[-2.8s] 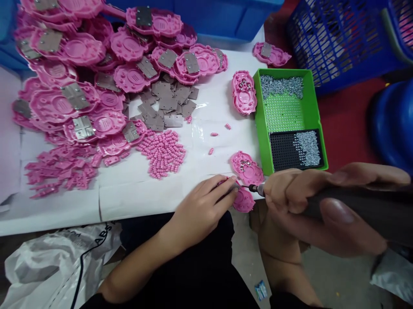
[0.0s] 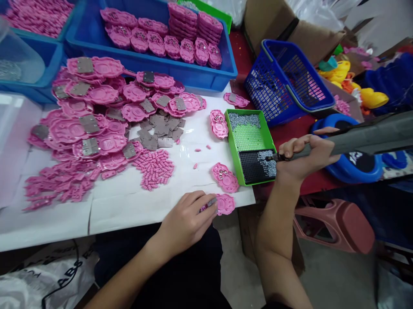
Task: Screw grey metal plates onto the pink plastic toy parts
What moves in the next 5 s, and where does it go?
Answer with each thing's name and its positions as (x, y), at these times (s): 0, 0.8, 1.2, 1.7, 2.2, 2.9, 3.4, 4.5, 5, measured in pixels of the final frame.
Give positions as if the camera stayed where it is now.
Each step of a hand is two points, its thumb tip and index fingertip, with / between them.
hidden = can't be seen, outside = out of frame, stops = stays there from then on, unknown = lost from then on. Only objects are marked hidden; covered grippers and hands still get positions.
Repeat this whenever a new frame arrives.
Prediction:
grey electric screwdriver: (348, 142) (300, 212) (286, 224) (281, 224) (283, 222) (284, 224) (290, 223) (292, 235) (324, 183)
left hand: (212, 213)/(220, 205) (208, 212)/(220, 207) (209, 212)/(219, 209) (215, 212)/(220, 208) (217, 212)/(220, 208) (220, 212)/(223, 206) stops
right hand: (320, 136)/(320, 132) (280, 206)/(290, 194) (266, 223)/(271, 211) (261, 228)/(266, 217) (264, 221)/(268, 208) (270, 220)/(270, 224) (265, 220)/(270, 209) (249, 229)/(257, 214) unknown

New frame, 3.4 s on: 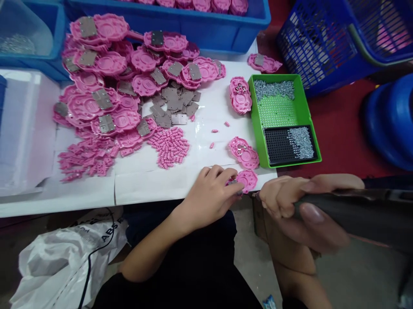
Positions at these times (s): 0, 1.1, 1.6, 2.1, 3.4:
grey electric screwdriver: (348, 212) (353, 228) (408, 162) outside hidden
pink plastic toy shell: (242, 181) (241, 182) (242, 182) (218, 183) (228, 174)
left hand: (240, 194)/(242, 187) (237, 195)/(239, 186) (238, 197)/(241, 187) (223, 199)/(226, 194) (233, 186)/(238, 173)
right hand: (305, 206)/(315, 193) (282, 214)/(296, 198) unknown

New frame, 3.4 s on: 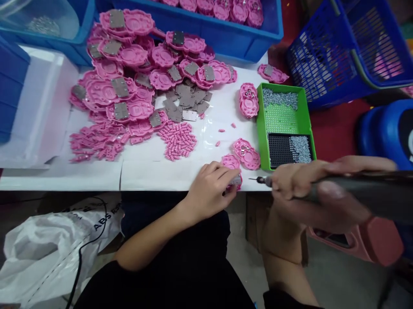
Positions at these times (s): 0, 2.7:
left hand: (235, 184)/(241, 172) (239, 192)/(241, 176)

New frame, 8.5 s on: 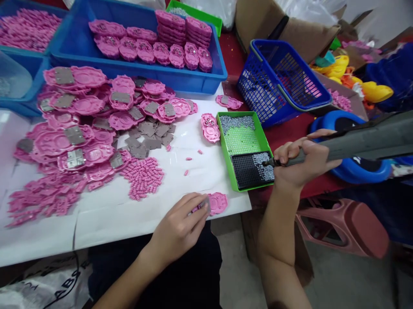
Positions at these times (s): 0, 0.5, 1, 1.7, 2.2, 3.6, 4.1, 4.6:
grey electric screwdriver: hidden (334, 147) (281, 212) (250, 196) hidden hidden (271, 200) (400, 175)
left hand: (204, 214)/(214, 208) (208, 214)/(213, 209) (206, 213)/(211, 211) (204, 215)/(208, 214) (205, 216)/(208, 214) (206, 216)/(209, 215) (205, 215)/(207, 216) (205, 219)/(211, 216)

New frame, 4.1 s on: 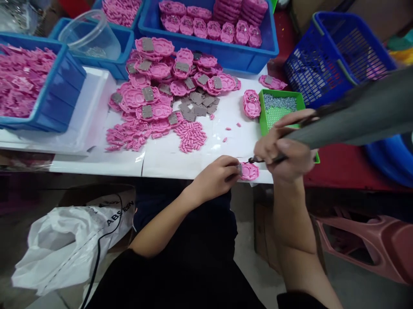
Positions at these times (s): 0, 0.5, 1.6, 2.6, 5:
grey electric screwdriver: (339, 123) outside outside (336, 162) (383, 158)
left hand: (240, 174)/(242, 176) (241, 176)/(246, 176) (242, 178)/(247, 176) (243, 176)/(243, 178) (253, 181)/(257, 173)
right hand: (281, 142)/(289, 126) (408, 129)/outside (391, 147)/(393, 135) (285, 161)/(295, 157) (389, 145)/(401, 138)

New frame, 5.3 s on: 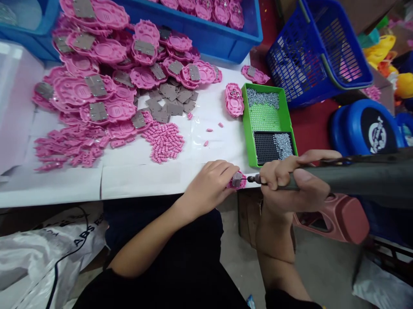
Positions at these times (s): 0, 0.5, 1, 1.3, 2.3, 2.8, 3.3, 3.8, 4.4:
grey electric screwdriver: (342, 179) (331, 174) (343, 165) outside (399, 132) (405, 161) (352, 180) (339, 182) (338, 192)
right hand: (292, 169)/(303, 163) (290, 165)/(304, 159) (283, 168)/(292, 158) (382, 147)/(386, 140) (346, 128)/(354, 128) (369, 151)/(372, 141) (288, 174)/(300, 165) (267, 173)/(281, 171) (277, 184)/(290, 175)

